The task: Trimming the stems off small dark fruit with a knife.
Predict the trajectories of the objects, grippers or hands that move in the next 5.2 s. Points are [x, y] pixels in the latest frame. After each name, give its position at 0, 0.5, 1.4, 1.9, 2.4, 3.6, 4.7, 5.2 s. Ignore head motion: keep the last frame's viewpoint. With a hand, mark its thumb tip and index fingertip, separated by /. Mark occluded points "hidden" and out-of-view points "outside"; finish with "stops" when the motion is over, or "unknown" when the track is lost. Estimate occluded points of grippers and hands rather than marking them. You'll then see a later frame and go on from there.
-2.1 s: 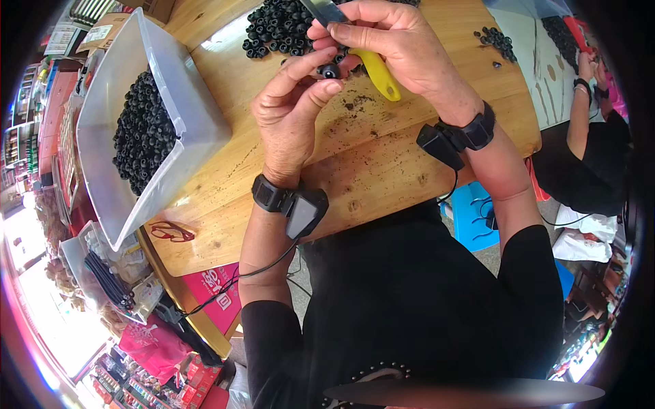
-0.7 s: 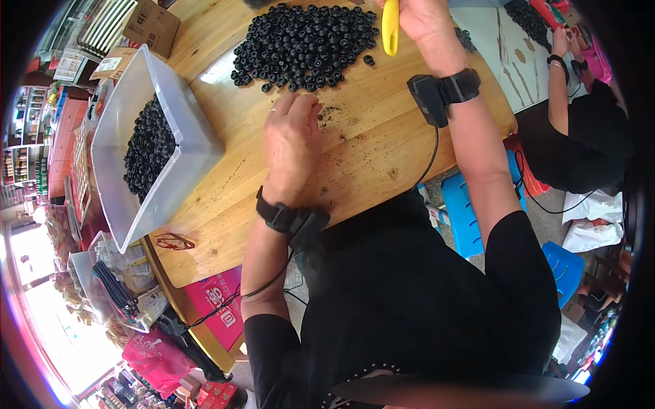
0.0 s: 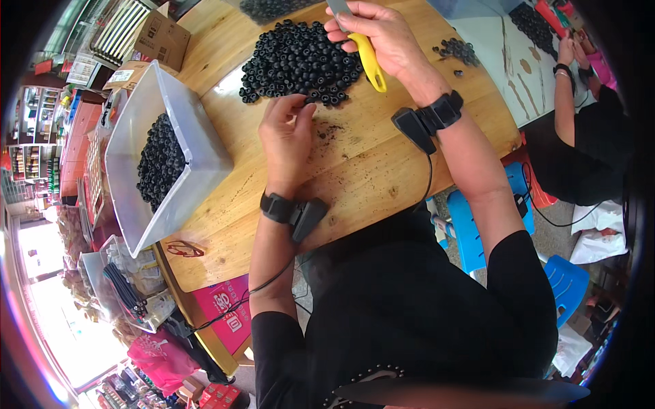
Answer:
yellow-handled knife: [356, 35] [306, 87] [303, 82] [290, 99] [304, 89] [298, 94] [305, 88] [293, 106]
small dark fruit: [308, 101] [272, 104] [278, 109] [277, 107] [288, 108] [299, 111] [286, 110] [291, 113]
left hand: [310, 109]/[305, 99] [268, 113]/[271, 94] [278, 118]/[277, 99] [274, 115]/[275, 93] [295, 116]/[290, 97] [303, 119]/[300, 100] [292, 120]/[289, 96] [298, 119]/[296, 104]
right hand: [344, 13]/[335, 14] [296, 87]/[282, 81] [301, 86]/[284, 74] [297, 103]/[275, 90] [298, 95]/[284, 88] [298, 97]/[289, 92] [297, 94]/[284, 89] [294, 110]/[282, 103]

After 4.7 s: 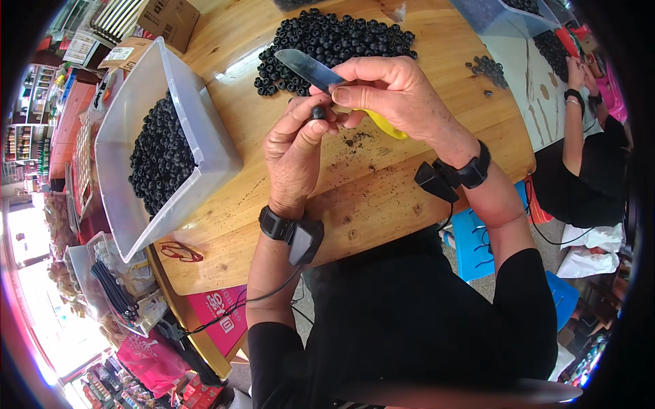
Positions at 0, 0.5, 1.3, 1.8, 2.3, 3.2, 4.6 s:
yellow-handled knife: [346, 91] [327, 109] [348, 91] [334, 94] [363, 66] [381, 50] [343, 98]
small dark fruit: [318, 112] [320, 115] [322, 112] [332, 117] [273, 121] hidden hidden
small dark fruit: hidden hidden hidden hidden hidden [294, 102] [309, 104]
left hand: [324, 125]/[323, 96] [326, 123]/[326, 106] [330, 123]/[328, 98] [334, 127]/[333, 105] [284, 127]/[271, 102] [297, 108]/[289, 96] [312, 110]/[306, 92]
right hand: [336, 96]/[320, 88] [328, 114]/[315, 103] [338, 93]/[321, 84] [331, 101]/[320, 92] [352, 55]/[334, 49] [372, 33]/[354, 26] [334, 94]/[319, 91]

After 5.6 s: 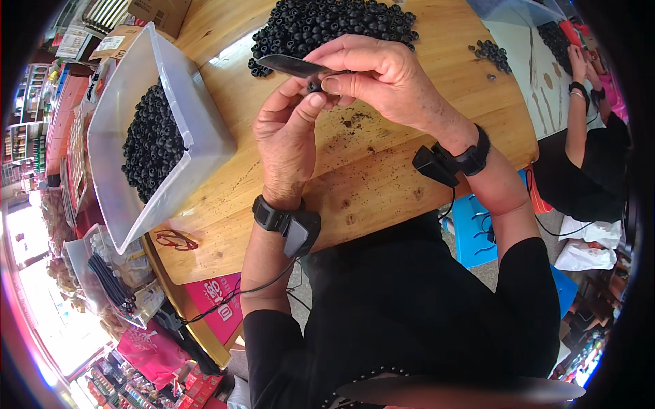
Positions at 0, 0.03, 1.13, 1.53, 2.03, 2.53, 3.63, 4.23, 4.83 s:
yellow-handled knife: [327, 75] [327, 75] [341, 73] [331, 74] [325, 81] [334, 76] [335, 70] [348, 64] [388, 33]
left hand: [319, 96]/[313, 73] [320, 96]/[314, 73] [324, 103]/[318, 77] [325, 102]/[320, 80] [322, 101]/[318, 80] [321, 104]/[314, 81] [315, 108]/[314, 80] [310, 104]/[315, 75] [166, 109]/[148, 99]
right hand: [329, 82]/[310, 70] [328, 84]/[310, 72] [332, 79]/[317, 71] [325, 81]/[314, 74] [325, 89]/[311, 80] [329, 82]/[314, 75] [328, 76]/[315, 73] [338, 61]/[318, 53] [375, 2]/outside

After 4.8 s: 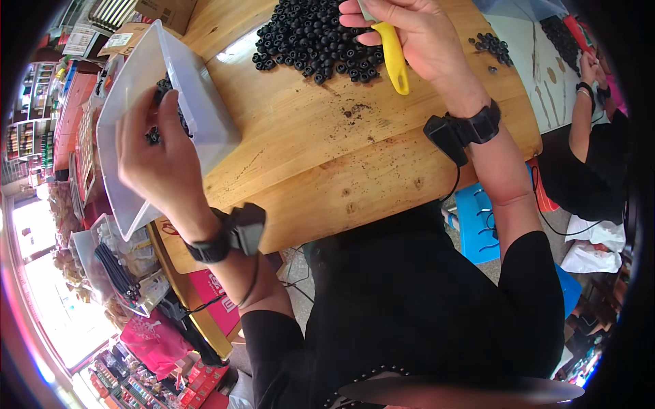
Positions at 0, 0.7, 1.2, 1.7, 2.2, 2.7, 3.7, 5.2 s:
yellow-handled knife: [383, 26] [382, 23] [368, 31] [334, 62] [314, 72] [345, 57] [318, 67] [336, 66]
small dark fruit: hidden [320, 79] [314, 69] [309, 67] [302, 73] [287, 66] [306, 72] [317, 79]
left hand: [173, 100]/[156, 91] [323, 86]/[315, 83] [310, 77]/[311, 70] [305, 76]/[307, 64] [287, 70]/[293, 59] [282, 69]/[286, 56] [304, 86]/[297, 62] [316, 88]/[315, 64]
right hand: outside outside [356, 18]/[341, 12] [327, 63]/[310, 51] [315, 78]/[297, 63] [336, 53]/[319, 40] [320, 76]/[302, 61] [330, 67]/[315, 58]

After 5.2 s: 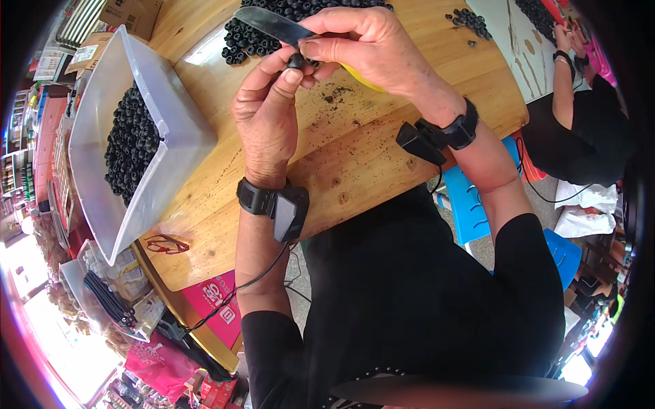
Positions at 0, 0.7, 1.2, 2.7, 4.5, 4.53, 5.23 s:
yellow-handled knife: [315, 46] [329, 34] [344, 24] [416, 4] [415, 40] [415, 40] [354, 19]
left hand: [296, 72]/[292, 47] [298, 74]/[296, 45] [290, 71]/[294, 46] [390, 53]/[401, 24] [296, 73]/[287, 68] [299, 75]/[289, 69] [311, 57]/[306, 37]
right hand: [309, 48]/[292, 40] [315, 30]/[295, 23] [333, 5]/outside outside outside outside [344, 3]/outside

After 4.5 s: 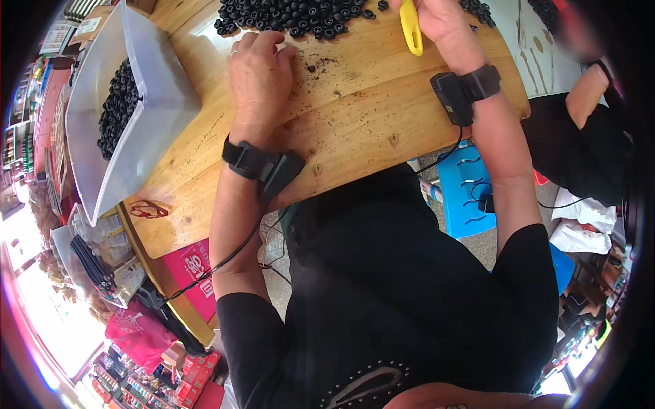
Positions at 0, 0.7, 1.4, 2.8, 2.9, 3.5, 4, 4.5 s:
yellow-handled knife: [409, 18] outside [292, 8] [298, 9] [297, 7] [281, 28] [304, 9] [290, 28]
small dark fruit: hidden [293, 17] [260, 27] [269, 35] [267, 33] [268, 41] [284, 36] [282, 40]
left hand: [286, 47]/[277, 41] [295, 27]/[292, 9] [259, 34]/[254, 16] [273, 43]/[251, 7] [274, 43]/[246, 3] [267, 52]/[268, 35] [278, 47]/[285, 23] [285, 50]/[284, 25]
right hand: outside outside [289, 15]/[273, 2] [294, 20]/[277, 2] [295, 17]/[276, 1] [282, 36]/[271, 21] [300, 14]/[284, 2] [290, 32]/[271, 21]

